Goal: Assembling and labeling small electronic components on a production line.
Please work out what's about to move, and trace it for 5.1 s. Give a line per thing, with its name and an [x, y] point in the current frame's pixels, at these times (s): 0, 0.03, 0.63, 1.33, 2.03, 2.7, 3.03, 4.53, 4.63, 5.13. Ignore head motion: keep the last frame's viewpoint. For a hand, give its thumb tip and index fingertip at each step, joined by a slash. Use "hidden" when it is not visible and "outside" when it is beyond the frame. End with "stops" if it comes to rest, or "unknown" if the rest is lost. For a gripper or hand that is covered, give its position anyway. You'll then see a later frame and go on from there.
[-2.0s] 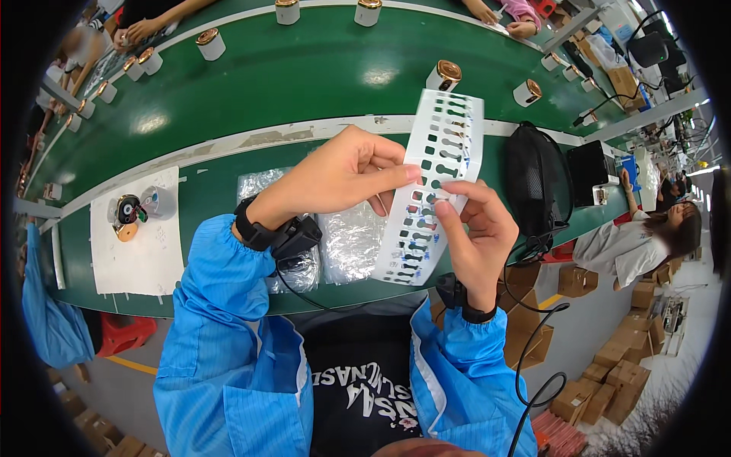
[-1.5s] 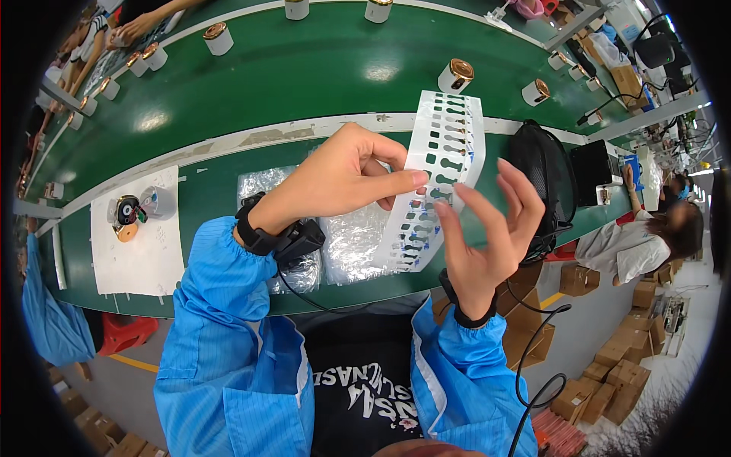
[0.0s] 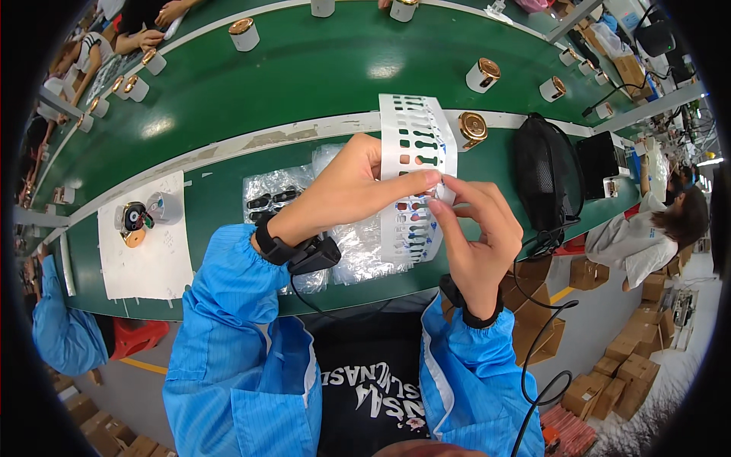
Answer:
white die-cut sticker sheet: [416, 177] [415, 177] [411, 167] [424, 160] [417, 166] [419, 162] [414, 170] [417, 183] stops
small white adhesive sticker: hidden hidden hidden hidden hidden hidden [426, 196] [428, 202] [430, 204] [481, 220]
left hand: [433, 184]/[442, 175] [434, 182]/[442, 173] [433, 174]/[437, 162] [441, 186]/[438, 165] [438, 189]/[435, 175] [435, 189]/[434, 179] [432, 183]/[433, 177] [430, 183]/[430, 181] [430, 184]/[429, 182] [432, 186]/[431, 188]
right hand: [436, 201]/[446, 178] [437, 200]/[446, 178] [443, 194]/[442, 178] [460, 191]/[456, 184] [445, 202]/[454, 191] [444, 202]/[452, 195] [440, 203]/[449, 196] [450, 225]/[446, 208] [450, 227]/[446, 209] [476, 225]/[484, 220]

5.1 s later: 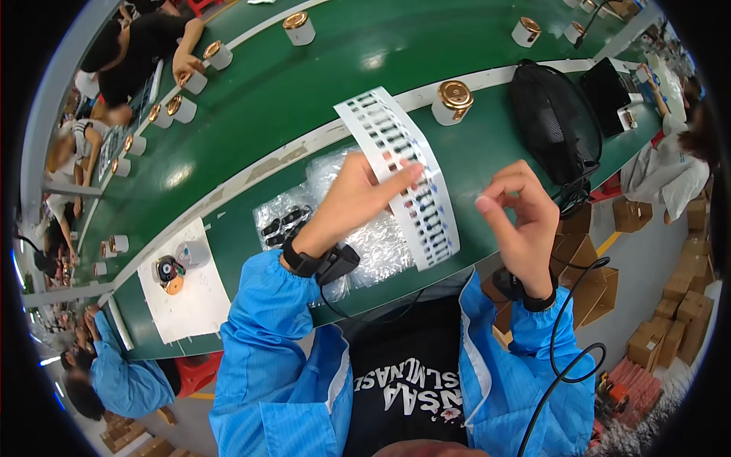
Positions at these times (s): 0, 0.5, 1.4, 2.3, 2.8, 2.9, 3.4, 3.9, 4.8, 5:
white die-cut sticker sheet: [411, 174] [508, 206] [506, 157] stops
small white adhesive sticker: [480, 197] [540, 193] [483, 200] [214, 166] [214, 138] stops
white device with rose-gold cap: [452, 103] [452, 103] [458, 106] [104, 206] [131, 155] [131, 156] [125, 157] hidden hidden hidden
left hand: [422, 173]/[424, 174] [519, 191]/[515, 193] [453, 122]/[469, 89] [110, 194]/[158, 72] [142, 162]/[165, 83] [142, 165]/[162, 85] [136, 168]/[156, 85] unknown
right hand: [476, 203]/[483, 196] [538, 200]/[543, 195] [490, 209]/[492, 208] [225, 176]/[230, 161] [224, 151]/[231, 145] [224, 153]/[231, 144] [226, 155]/[231, 144] stops

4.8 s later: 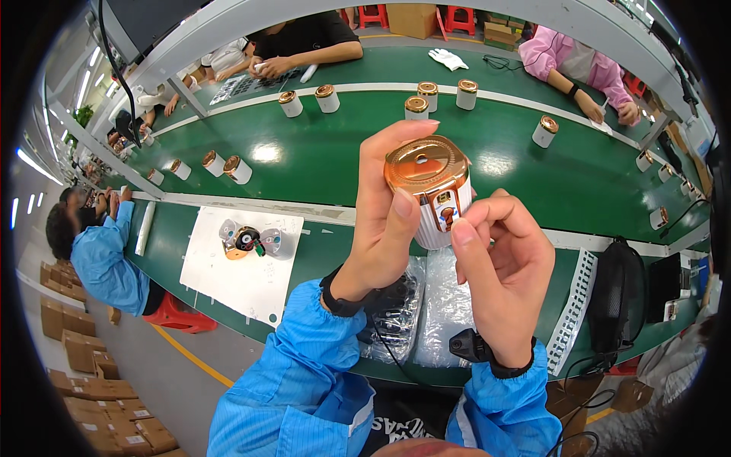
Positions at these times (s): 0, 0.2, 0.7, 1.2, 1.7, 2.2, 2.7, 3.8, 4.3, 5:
small white adhesive sticker: [445, 209] [447, 210] [445, 215] [443, 207] [429, 184] [442, 202] [446, 204] hidden hidden hidden
white device with rose-gold cap: hidden hidden [428, 192] [427, 187] [427, 188] [417, 183] [422, 185] [470, 225] [533, 246] [533, 245]
white device with rose-gold cap: [238, 170] [238, 170] [238, 170] [238, 170] [238, 170] [238, 170] [238, 170] [238, 170] [238, 170] [402, 249]
right hand: [448, 231]/[459, 223] [448, 232]/[460, 223] [454, 224]/[463, 224] [444, 222]/[462, 208] [463, 227]/[475, 207] [450, 218]/[452, 212] [450, 216]/[451, 219] [465, 244]/[467, 183] [534, 254]/[536, 216] [446, 283]/[464, 241]

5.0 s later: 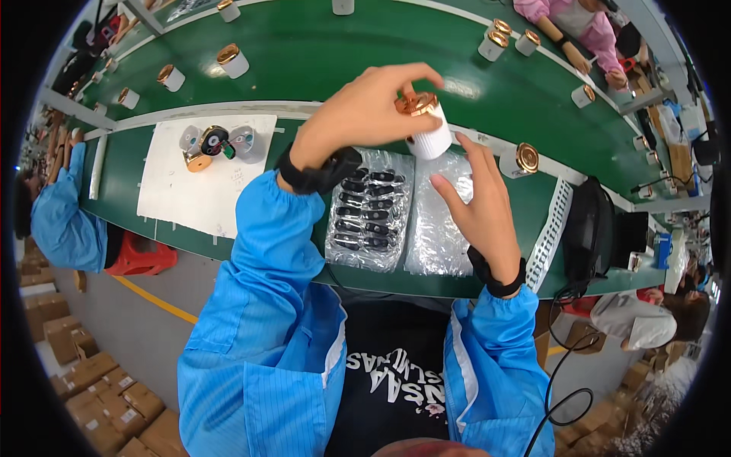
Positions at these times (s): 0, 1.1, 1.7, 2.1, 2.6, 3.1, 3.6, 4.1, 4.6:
white device with rose-gold cap: [427, 126] [357, 115] [357, 115] [357, 115] [357, 115] [357, 115] [361, 100] [456, 71] [425, 62]
clear plastic pack of black panels: [440, 217] [440, 217] [451, 214] [425, 216] stops
black oval panel: hidden hidden hidden [447, 184] [454, 192] [453, 200] [469, 184] [493, 86] [498, 82]
left hand: [421, 114]/[426, 81] [402, 218]/[411, 176] [325, 221]/[325, 195] [330, 220]/[325, 195] [328, 219]/[318, 188] [346, 132]/[347, 89] [365, 98]/[369, 83] [425, 18]/[473, 34] [398, 14]/[450, 32]
right hand: [441, 183]/[461, 141] [418, 212]/[468, 190] [449, 216]/[460, 198] [470, 215]/[450, 198] [462, 222]/[474, 200] [454, 201]/[457, 191] [471, 189]/[473, 188] [504, 87]/[494, 63] [500, 84]/[498, 65]

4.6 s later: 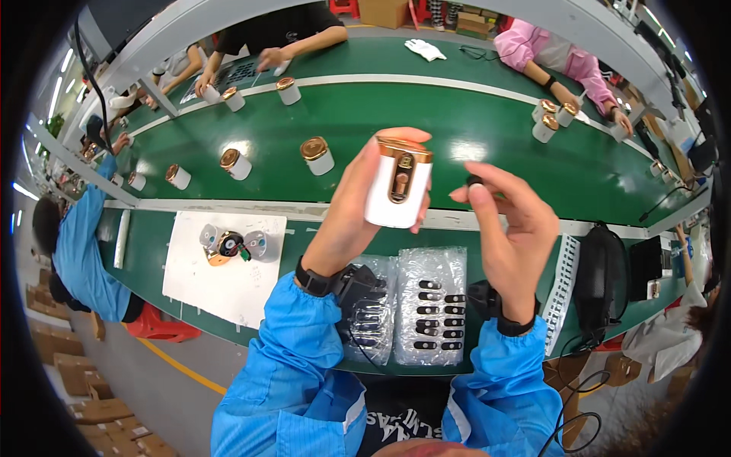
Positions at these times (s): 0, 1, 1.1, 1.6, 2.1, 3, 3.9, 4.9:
white device with rose-gold cap: [399, 183] [429, 204] [429, 204] [431, 204] [434, 204] [454, 175] [532, 201] [532, 201]
white device with rose-gold cap: [316, 155] [316, 155] [316, 155] [316, 155] [316, 155] [316, 155] [416, 198] [412, 203]
black oval panel: [474, 182] [440, 205] [441, 204] [443, 203] [446, 205] hidden hidden hidden
black oval panel: [455, 298] [455, 298] [455, 298] [455, 298] [455, 298] [455, 298] [455, 298] [455, 252]
left hand: [369, 135]/[424, 137] [412, 151]/[451, 159] [413, 151]/[451, 159] [423, 158]/[454, 159] [439, 185]/[439, 147] [359, 139]/[350, 107] [402, 135]/[452, 163] [382, 137]/[455, 155]
right hand: [475, 186]/[472, 166] [458, 208]/[455, 191] unknown

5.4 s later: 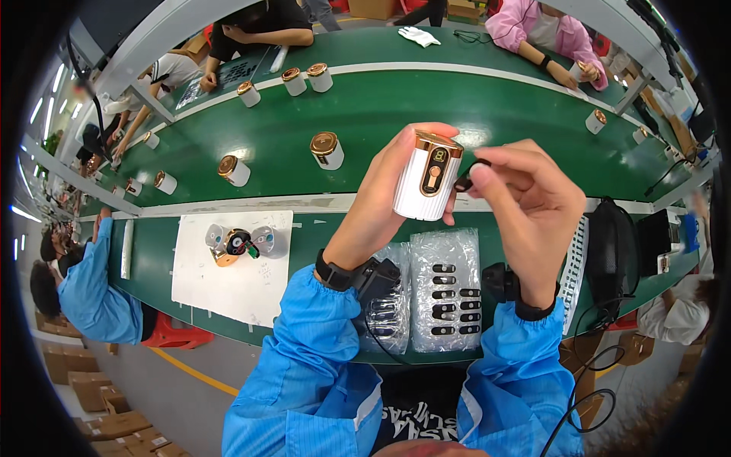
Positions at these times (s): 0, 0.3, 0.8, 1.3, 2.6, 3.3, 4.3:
white device with rose-gold cap: [427, 175] [430, 174] [434, 180] [448, 192] [456, 152] [473, 158] [473, 158]
white device with rose-gold cap: [327, 150] [327, 150] [327, 150] [327, 150] [379, 147] [371, 147] [427, 193]
black oval panel: [466, 178] [462, 177] [445, 180] [455, 196] [457, 158] [474, 165] [474, 165]
black oval panel: [469, 292] [469, 292] [469, 292] [469, 292] [469, 292] [469, 292] [464, 196]
left hand: [403, 126]/[452, 132] [407, 126]/[453, 135] [420, 133]/[457, 136] [444, 159]/[453, 131] [378, 151]/[370, 121] [368, 114]/[393, 130] [402, 137]/[452, 147]
right hand: [480, 169]/[482, 147] [470, 175]/[472, 153] [452, 185]/[455, 162] [455, 187]/[448, 141] [467, 172]/[461, 145] [478, 298]/[482, 289] [461, 217]/[467, 201]

